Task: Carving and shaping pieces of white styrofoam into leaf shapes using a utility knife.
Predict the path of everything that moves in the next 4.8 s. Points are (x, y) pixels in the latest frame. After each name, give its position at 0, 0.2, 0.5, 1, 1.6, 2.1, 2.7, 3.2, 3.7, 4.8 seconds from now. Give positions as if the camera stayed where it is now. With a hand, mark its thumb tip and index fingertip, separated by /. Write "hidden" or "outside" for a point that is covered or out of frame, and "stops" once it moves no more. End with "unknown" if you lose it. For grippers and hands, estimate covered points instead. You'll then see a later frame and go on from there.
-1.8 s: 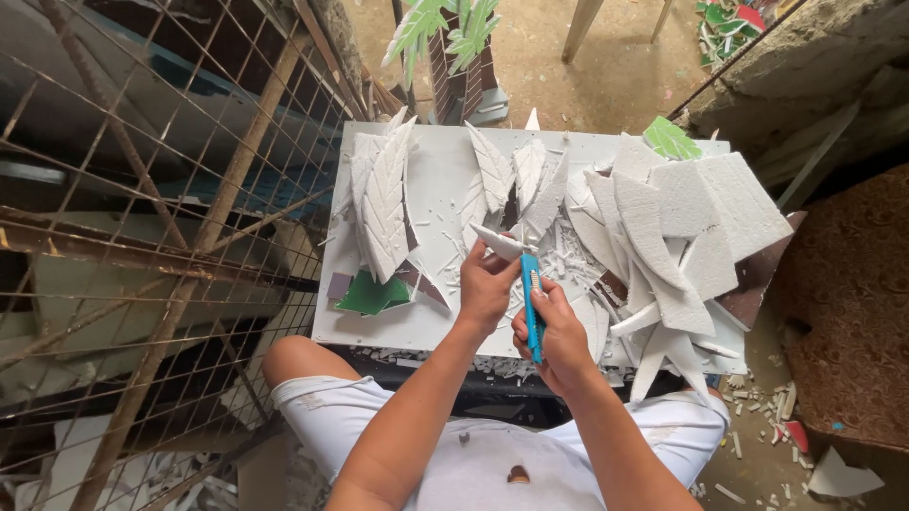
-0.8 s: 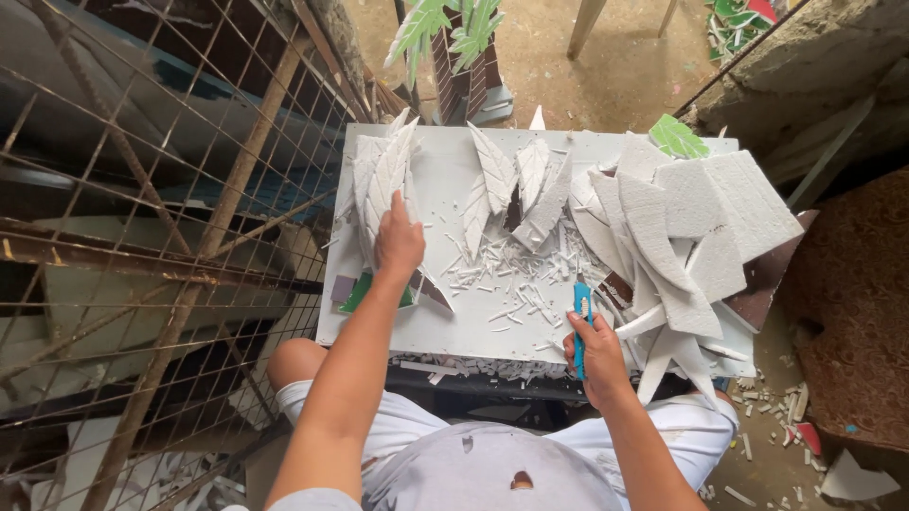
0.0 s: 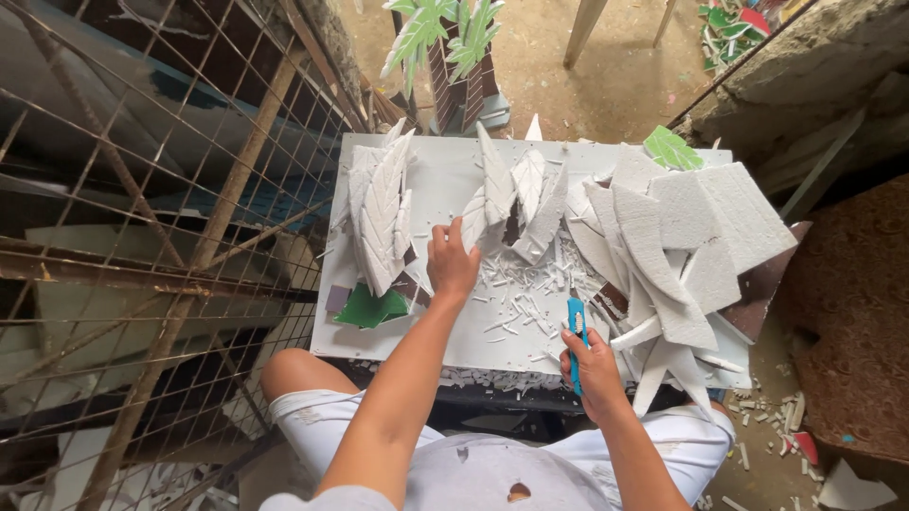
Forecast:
blue utility knife: (577, 332) (565, 324) (577, 302) (629, 273) (556, 306) (528, 307) (529, 307) (529, 302) (530, 304) (517, 306)
long carved foam leaf: (474, 216) (477, 210) (480, 202) (543, 260) (544, 258) (547, 259) (545, 258) (548, 262) (547, 262) (543, 267)
carved foam leaf with brown back: (496, 176) (500, 176) (513, 168) (499, 187) stops
left hand: (474, 249)/(459, 222) (468, 255)/(459, 228) (462, 244)/(447, 213) (502, 269)/(478, 242) (525, 245)/(514, 238) (522, 250)/(512, 244) (524, 249)/(513, 243) (526, 255)/(517, 247) stops
right hand: (563, 331)/(567, 338) (549, 328)/(552, 330) (557, 305)/(563, 308) (589, 266)/(611, 270) (558, 311)/(542, 296) (531, 310)/(516, 294) (533, 309)/(515, 293) (532, 303)/(515, 290) (531, 307)/(516, 290) (518, 309)/(506, 296)

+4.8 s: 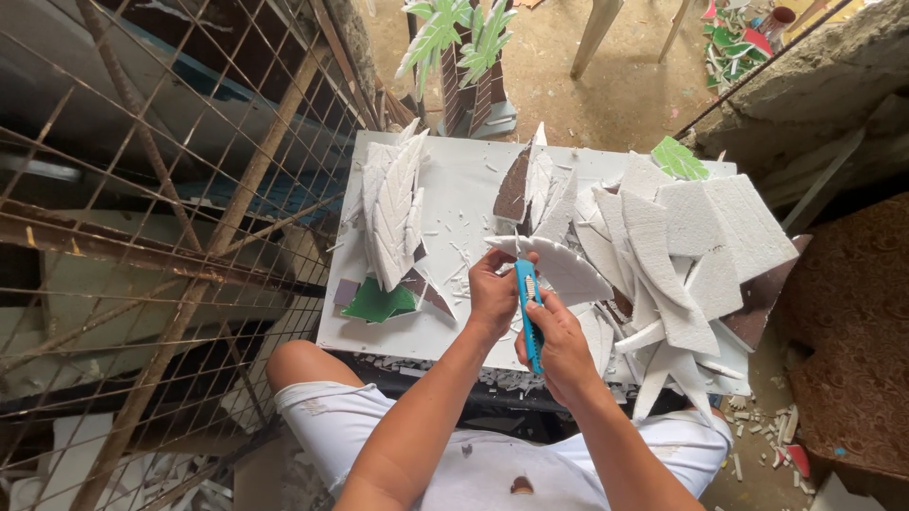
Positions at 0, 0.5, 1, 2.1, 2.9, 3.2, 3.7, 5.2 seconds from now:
blue utility knife: (528, 302) (525, 296) (535, 291) (612, 300) (625, 309) (610, 311) (558, 311) (551, 303)
left hand: (540, 257)/(525, 250) (544, 263)/(530, 260) (530, 256)/(518, 253) (504, 249)/(503, 246) (498, 280)/(503, 261) (526, 274)/(527, 261) (533, 257)/(526, 251) (543, 259)/(535, 247)
right hand: (530, 305)/(517, 292) (527, 297)/(514, 289) (538, 292)/(525, 285) (605, 308)/(609, 287) (618, 322)/(620, 303) (602, 323)/(603, 302) (560, 315)/(547, 301) (551, 304)/(539, 290)

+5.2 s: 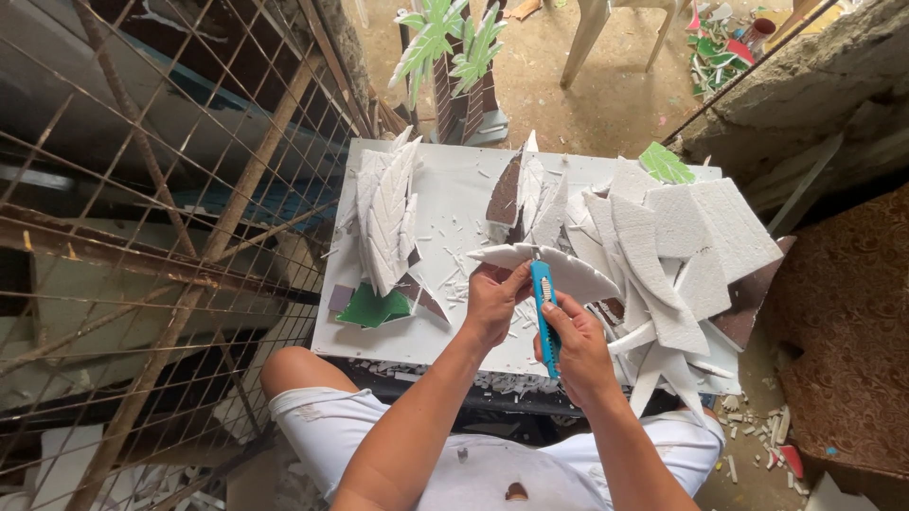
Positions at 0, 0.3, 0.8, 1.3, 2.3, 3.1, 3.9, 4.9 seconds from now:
blue utility knife: (544, 304) (542, 302) (538, 308) (533, 305) (596, 295) (556, 313) (555, 310) (542, 303)
long carved foam leaf: (547, 265) (546, 265) (545, 267) (546, 270) (531, 267) stops
right hand: (544, 305)/(533, 291) (541, 302)/(529, 289) (538, 309)/(527, 294) (534, 305)/(522, 294) (595, 298)/(590, 285) (557, 315)/(544, 304) (558, 311)/(544, 299) (543, 302)/(530, 292)

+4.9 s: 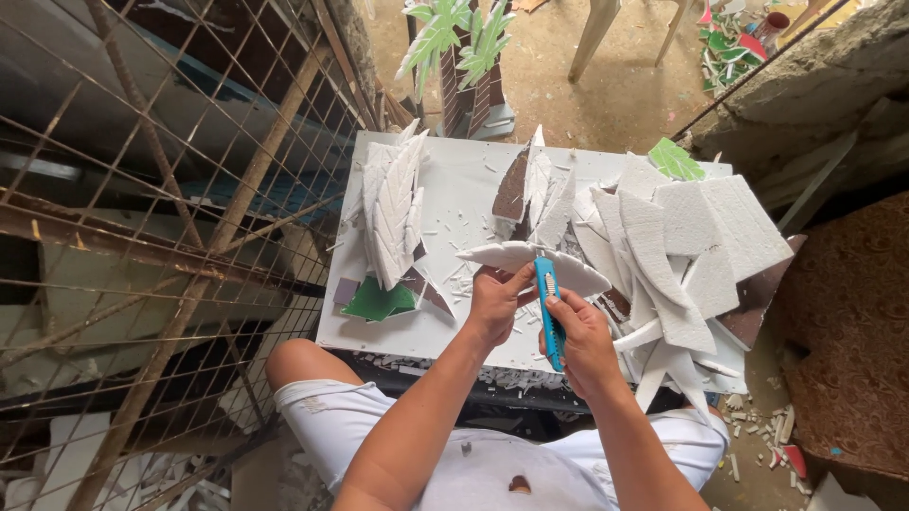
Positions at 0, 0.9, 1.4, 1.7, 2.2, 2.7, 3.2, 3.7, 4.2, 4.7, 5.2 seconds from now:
blue utility knife: (548, 299) (602, 280) (590, 280) (606, 292) (567, 326) (564, 324) (559, 318) (564, 317) (559, 315) (557, 313) (553, 308)
long carved foam leaf: (535, 260) (528, 257) (520, 259) (514, 255) (513, 255) (507, 253) (502, 251) (506, 253) (508, 255) stops
left hand: (543, 262)/(532, 251) (529, 256)/(514, 247) (555, 266)/(543, 250) (546, 261)/(532, 244) (542, 260)/(538, 253) (540, 258)/(533, 251) (536, 256)/(532, 250) (543, 261)/(538, 255) stops
right hand: (549, 298)/(537, 288) (603, 283)/(592, 274) (590, 283)/(581, 273) (606, 295)/(596, 284) (567, 328)/(573, 295) (566, 325)/(570, 293) (561, 321)/(564, 290) (567, 318)/(563, 290) (563, 314)/(559, 288) (560, 312)/(557, 287) (555, 306)/(553, 281)

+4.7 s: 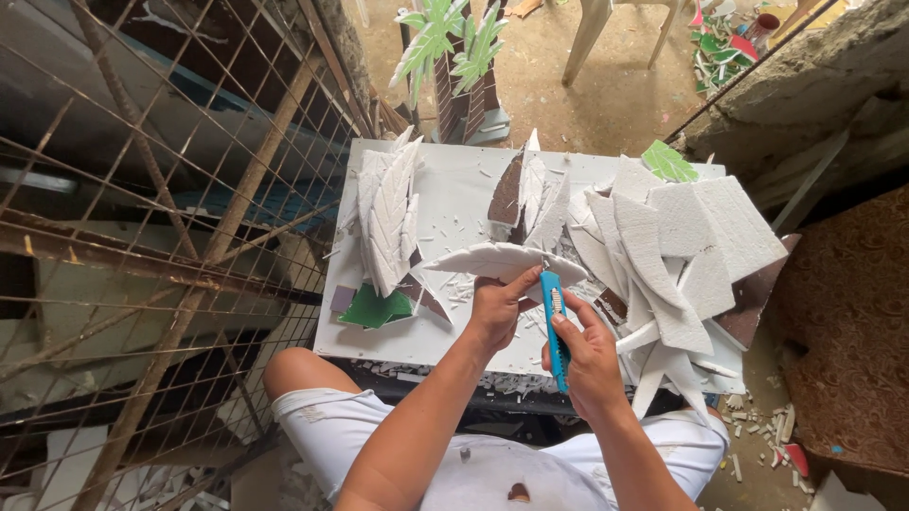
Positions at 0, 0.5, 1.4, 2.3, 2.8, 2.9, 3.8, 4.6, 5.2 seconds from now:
blue utility knife: (554, 317) (550, 311) (584, 295) (601, 254) (591, 279) (591, 283) (561, 311) (558, 312) (554, 310)
long carved foam leaf: (506, 261) (509, 263) (502, 259) (495, 269) (487, 256) (482, 257) stops
left hand: (547, 269)/(537, 258) (546, 274)/(538, 263) (540, 267)/(525, 252) (542, 283)/(528, 265) (543, 270)/(523, 250) (538, 266)/(518, 247) (527, 259)/(507, 243) (533, 263)/(514, 247) (536, 266)/(519, 251)
right hand: (557, 316)/(554, 291) (551, 310)/(549, 285) (590, 297)/(591, 289) (581, 265)/(586, 257) (593, 285)/(581, 271) (597, 298)/(588, 275) (566, 313)/(556, 296) (562, 315)/(552, 299) (559, 310)/(550, 293)

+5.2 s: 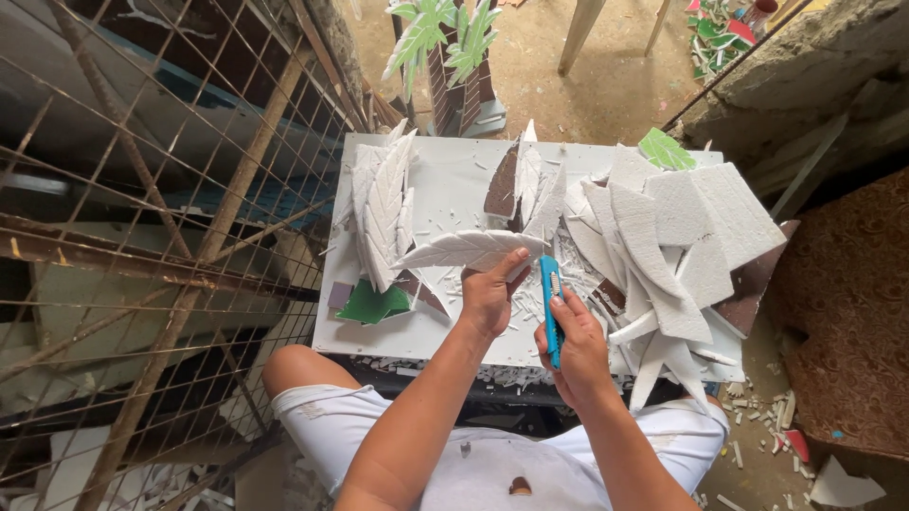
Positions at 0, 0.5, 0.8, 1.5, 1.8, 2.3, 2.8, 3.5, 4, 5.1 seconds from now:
blue utility knife: (550, 301) (549, 301) (547, 298) (543, 295) (542, 292) (594, 269) (574, 260) (611, 255) (587, 248) (529, 300)
long carved foam leaf: (473, 248) (474, 248) (475, 249) (474, 248) (477, 251) (477, 248) (489, 249) (506, 246) (533, 257) (550, 233)
left hand: (531, 257)/(515, 242) (530, 258)/(513, 240) (535, 260)/(517, 242) (537, 259)/(518, 242) (539, 264)/(525, 248) (534, 263)/(518, 245) (541, 270)/(522, 248) (534, 267)/(523, 252) (541, 293)/(539, 278) (517, 250)/(511, 239)
right hand: (554, 301)/(545, 284) (553, 305)/(544, 287) (551, 300)/(542, 282) (546, 298)/(538, 280) (546, 295)/(537, 280) (586, 272)/(592, 265) (547, 263)/(551, 265) (586, 251)/(584, 264) (547, 262)/(563, 265) (529, 301)/(512, 302)

